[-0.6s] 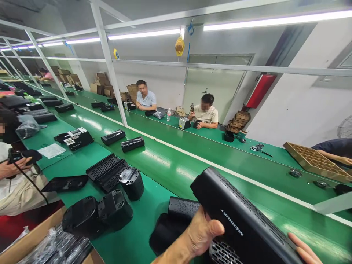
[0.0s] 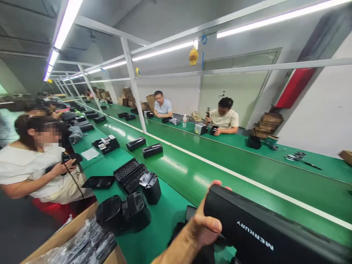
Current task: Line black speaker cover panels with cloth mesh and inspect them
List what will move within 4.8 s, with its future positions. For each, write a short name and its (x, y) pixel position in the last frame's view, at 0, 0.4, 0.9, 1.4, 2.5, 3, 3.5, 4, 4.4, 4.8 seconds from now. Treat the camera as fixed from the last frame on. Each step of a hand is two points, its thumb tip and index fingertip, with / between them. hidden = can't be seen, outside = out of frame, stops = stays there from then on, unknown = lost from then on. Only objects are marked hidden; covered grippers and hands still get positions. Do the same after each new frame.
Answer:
black Merkury speaker body: (264, 231) (273, 245) (284, 261) outside outside (337, 253) stops
black cloth mesh piece: hidden hidden hidden hidden (195, 245) (195, 245) (193, 251) outside outside outside
left hand: (226, 235)/(228, 188) (210, 246)/(211, 189) (223, 257)/(213, 205) (228, 241)/(221, 219) (257, 230)/(244, 220) (175, 239)/(171, 247) (186, 259)/outside (186, 263)/(188, 261) outside outside

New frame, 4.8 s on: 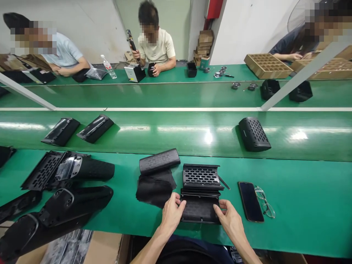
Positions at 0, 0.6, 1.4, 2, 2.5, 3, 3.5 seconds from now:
black perforated cover panel: (200, 208) (204, 222) (202, 233) (202, 235) (207, 235) (204, 231) (201, 218)
black cloth mesh piece: (199, 211) (203, 222) (201, 235) (201, 236) (207, 237) (204, 232) (200, 219)
left hand: (183, 202)/(180, 201) (179, 205)/(174, 206) (169, 208)/(168, 207) (169, 214)/(171, 209) (168, 220)/(167, 204) (169, 220)/(168, 201) (170, 212)/(171, 198)
right hand: (216, 204)/(219, 203) (224, 208)/(224, 212) (232, 215)/(231, 213) (236, 217)/(234, 213) (242, 218)/(235, 207) (238, 212)/(231, 202) (228, 205)/(222, 195)

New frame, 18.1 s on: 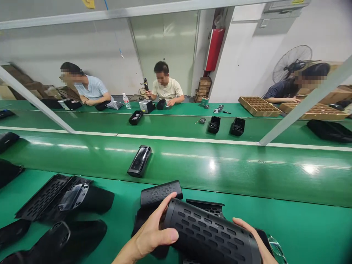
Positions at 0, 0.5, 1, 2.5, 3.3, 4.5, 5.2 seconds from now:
black perforated cover panel: (212, 235) (235, 167) (244, 173) stops
black Merkury speaker body: (210, 236) (234, 168) (242, 174) stops
black perforated cover panel: hidden (206, 256) (206, 256) (205, 258) outside outside outside
black cloth mesh piece: (144, 222) (144, 222) (147, 223) outside outside outside outside
left hand: (175, 232)/(175, 193) (152, 235)/(150, 244) (155, 245)/(152, 259) (185, 245)/(183, 245) (178, 257)/(177, 262) outside/(181, 260) outside/(178, 256)

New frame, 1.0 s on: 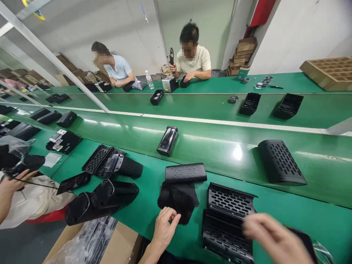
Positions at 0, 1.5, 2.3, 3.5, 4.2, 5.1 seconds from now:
black perforated cover panel: (227, 238) (226, 237) outside outside outside outside
black cloth mesh piece: (178, 201) (242, 256) outside hidden outside outside
left hand: (177, 213)/(174, 222) (206, 221)/(204, 220) (201, 231)/(199, 234) (203, 248)/(204, 235) (201, 244)/(202, 230) (202, 241)/(204, 234)
right hand: (246, 227)/(243, 221) (249, 242)/(251, 238) (268, 257)/outside outside/(263, 237) (280, 261)/(266, 239) (277, 256)/(260, 240)

